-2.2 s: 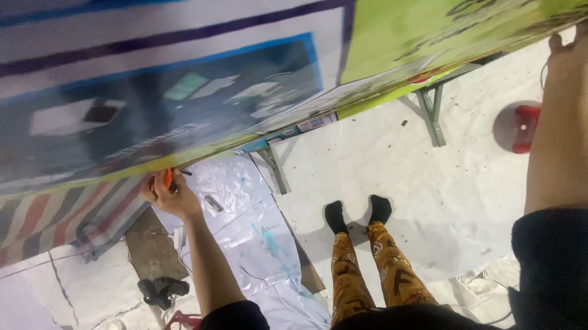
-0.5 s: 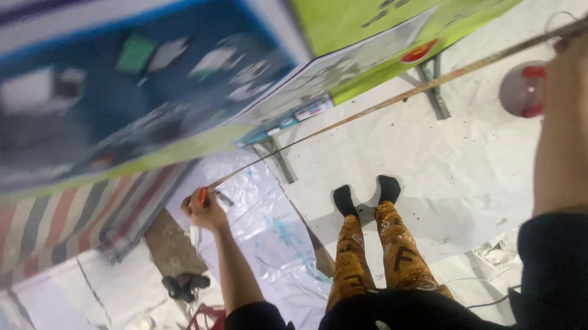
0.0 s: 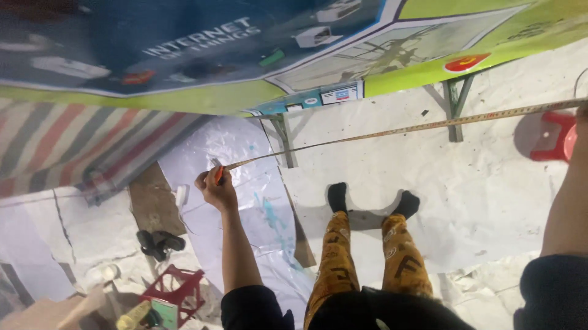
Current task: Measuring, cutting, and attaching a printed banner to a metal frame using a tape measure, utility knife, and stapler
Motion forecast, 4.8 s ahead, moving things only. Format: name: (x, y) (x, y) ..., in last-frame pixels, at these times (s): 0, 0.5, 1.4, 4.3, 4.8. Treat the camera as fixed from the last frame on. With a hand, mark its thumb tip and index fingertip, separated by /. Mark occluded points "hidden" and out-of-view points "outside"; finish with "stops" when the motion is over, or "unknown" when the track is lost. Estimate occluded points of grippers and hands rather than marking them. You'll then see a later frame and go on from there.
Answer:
orange tape measure: (218, 175) (235, 181) (266, 138) (253, 121) (253, 120)
left hand: (227, 169)/(218, 168) (237, 176)/(233, 174) (255, 135)/(252, 135) (255, 119)/(252, 117) (255, 118)/(251, 116)

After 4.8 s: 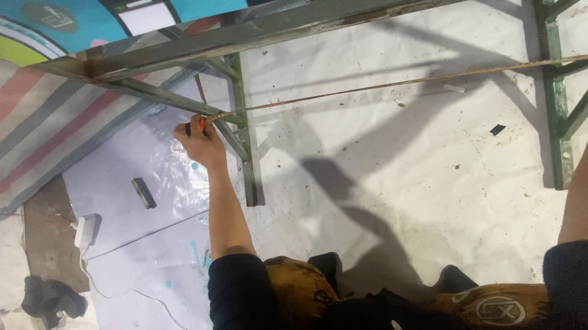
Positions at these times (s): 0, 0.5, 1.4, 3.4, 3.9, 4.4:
orange tape measure: (201, 125) (202, 125) (224, 156) (227, 167) stops
left hand: (207, 121)/(198, 117) (207, 124)/(199, 117) (212, 157)/(213, 149) (236, 169)/(226, 162) (235, 170)/(226, 162) (235, 164)/(222, 160)

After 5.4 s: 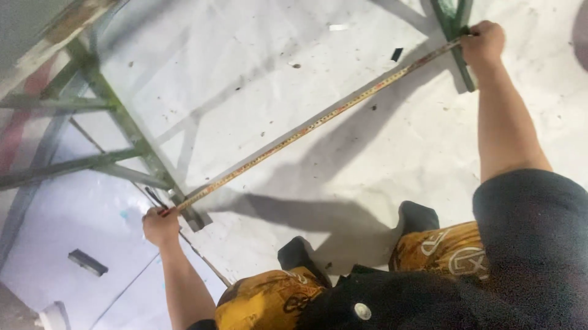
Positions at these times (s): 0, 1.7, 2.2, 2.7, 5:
orange tape measure: (165, 214) (189, 221) (187, 222) (184, 223) (194, 229)
left hand: (175, 208)/(164, 209) (203, 218)/(190, 219) (200, 221)/(190, 221) (196, 221)/(187, 221) (201, 228)/(193, 227)

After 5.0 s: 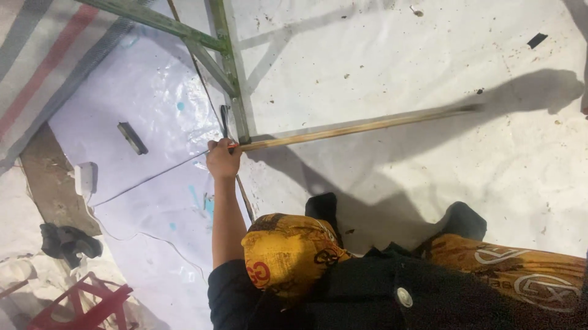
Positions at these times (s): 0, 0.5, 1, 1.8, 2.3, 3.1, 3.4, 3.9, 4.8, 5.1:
orange tape measure: (231, 147) (246, 154) (307, 162) (354, 150) (362, 119) outside hidden hidden hidden hidden
left hand: (239, 149)/(231, 145) (249, 149)/(246, 153) (320, 160)/(301, 117) (308, 259)/(305, 234) (302, 299)/(307, 277) outside outside unknown

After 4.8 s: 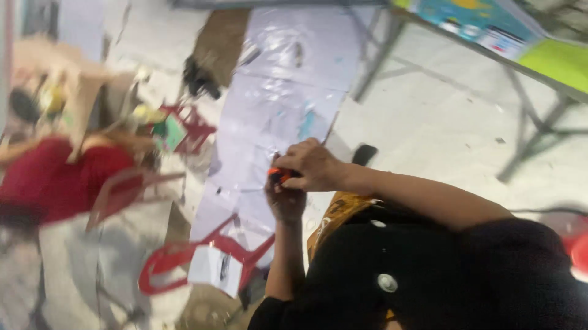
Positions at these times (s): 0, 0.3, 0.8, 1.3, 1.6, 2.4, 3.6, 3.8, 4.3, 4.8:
orange tape measure: (279, 175) (293, 159) (346, 122) (390, 106) (371, 103) (352, 92) (323, 66) (333, 56) (386, 37) (416, 35)
left hand: (266, 176)/(277, 157) (285, 154)/(296, 147) (330, 111)/(351, 117) (357, 101)/(380, 90) (355, 97)/(376, 104) (338, 85)/(359, 90) (309, 55)/(331, 65) (318, 46)/(343, 60) (373, 17)/(397, 39) (389, 31)/(432, 20)
right hand: (284, 188)/(275, 166) (299, 166)/(296, 151) (357, 134)/(359, 125) (406, 127)/(420, 99) (440, 163)/(448, 153) (415, 213)/(412, 211) (386, 218)/(381, 213) (402, 227)/(400, 216) (544, 87)/(562, 57) (460, 72)/(471, 41)

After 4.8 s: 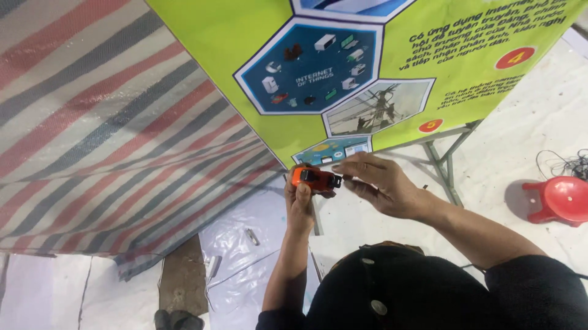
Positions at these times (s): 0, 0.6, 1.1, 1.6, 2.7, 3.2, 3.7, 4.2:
orange tape measure: (313, 180) (362, 175) (364, 188) (317, 218) (292, 201) (317, 197) (312, 218) (256, 238)
left hand: (300, 187)/(315, 170) (378, 176)/(354, 160) (384, 181)/(356, 172) (327, 210)/(308, 200) (296, 184)/(274, 186) (325, 183)/(303, 184) (317, 206)/(300, 204) (255, 215)/(245, 217)
right hand: (342, 181)/(334, 170) (382, 168)/(370, 155) (369, 166)/(360, 157) (318, 195)/(313, 188) (282, 176)/(294, 168) (309, 171)/(314, 169) (308, 197)/(308, 194) (231, 222)/(213, 193)

